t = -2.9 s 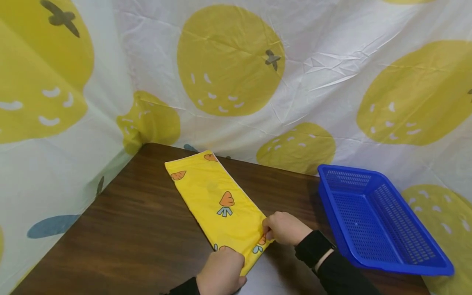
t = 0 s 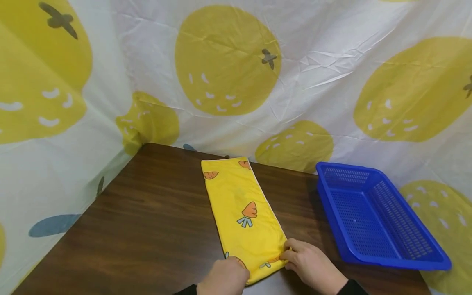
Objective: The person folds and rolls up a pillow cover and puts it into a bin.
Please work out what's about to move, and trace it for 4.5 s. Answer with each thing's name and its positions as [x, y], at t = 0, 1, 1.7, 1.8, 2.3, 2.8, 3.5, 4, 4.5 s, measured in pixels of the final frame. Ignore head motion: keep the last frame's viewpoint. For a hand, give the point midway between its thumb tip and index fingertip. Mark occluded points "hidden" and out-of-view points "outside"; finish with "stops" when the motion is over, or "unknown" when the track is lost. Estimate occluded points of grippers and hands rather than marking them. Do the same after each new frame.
yellow carrot-print pillow cover: [243, 215] [247, 217] [247, 215] [247, 214] [247, 214] [247, 214] [248, 213] [257, 215] [258, 215]
left hand: [238, 275] [238, 269] [235, 263] [235, 264] [235, 266] [232, 269] [231, 257] [229, 253] [229, 259]

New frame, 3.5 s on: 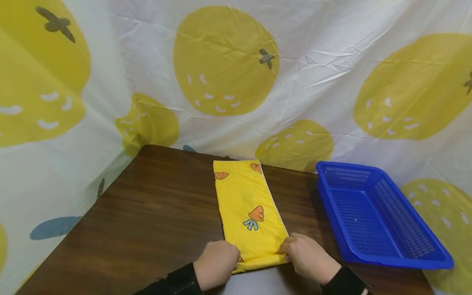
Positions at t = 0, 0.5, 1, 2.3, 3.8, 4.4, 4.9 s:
yellow carrot-print pillow cover: [249, 214] [258, 215] stops
left hand: [232, 258] [230, 254] [231, 260] [217, 250] [220, 245] stops
right hand: [278, 249] [279, 252] [278, 258] [266, 260] [266, 252] [270, 260] [270, 251]

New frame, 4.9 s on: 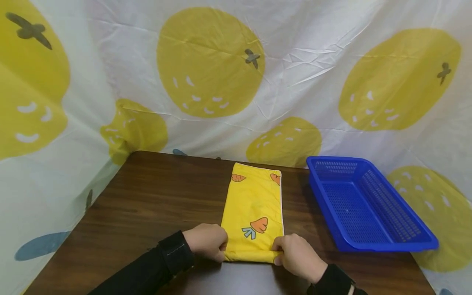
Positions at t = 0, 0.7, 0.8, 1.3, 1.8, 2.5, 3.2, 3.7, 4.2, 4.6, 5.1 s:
yellow carrot-print pillow cover: [254, 214] [254, 213] [254, 213] [254, 212] [255, 211] [255, 209] [255, 206] [248, 212] [241, 216] stops
left hand: [218, 247] [220, 250] [221, 250] [223, 240] [224, 235] [225, 237] [223, 233] [216, 230] [210, 242] [212, 238] [209, 249]
right hand: [268, 250] [269, 247] [270, 246] [268, 244] [268, 249] [269, 244] [268, 234] [257, 241] [258, 244] [258, 251] [257, 249]

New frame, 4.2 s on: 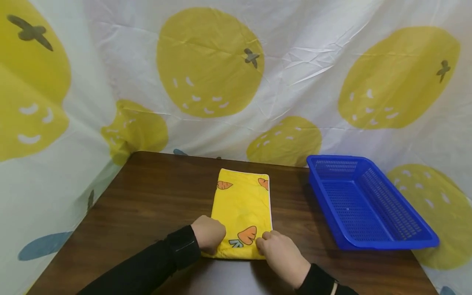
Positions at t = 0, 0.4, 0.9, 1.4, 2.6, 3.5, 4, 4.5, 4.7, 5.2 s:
left hand: [211, 240] [213, 236] [210, 247] [208, 246] [208, 231] [210, 230] [210, 237] [209, 231] stops

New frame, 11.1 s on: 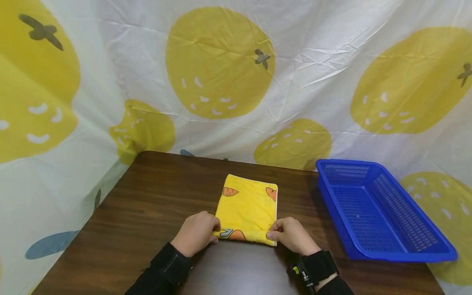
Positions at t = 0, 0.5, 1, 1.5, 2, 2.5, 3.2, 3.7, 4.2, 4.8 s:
yellow carrot-print pillow cover: [247, 211] [247, 211] [247, 211] [243, 212] [237, 217] [237, 217] [237, 216] [238, 216] [242, 214] [246, 213]
left hand: [216, 230] [216, 230] [216, 230] [213, 233] [206, 237] [205, 238] [206, 240] [208, 237] [213, 232] [217, 225]
right hand: [263, 230] [263, 230] [263, 231] [259, 228] [254, 239] [253, 238] [255, 236] [257, 235] [261, 233] [268, 231]

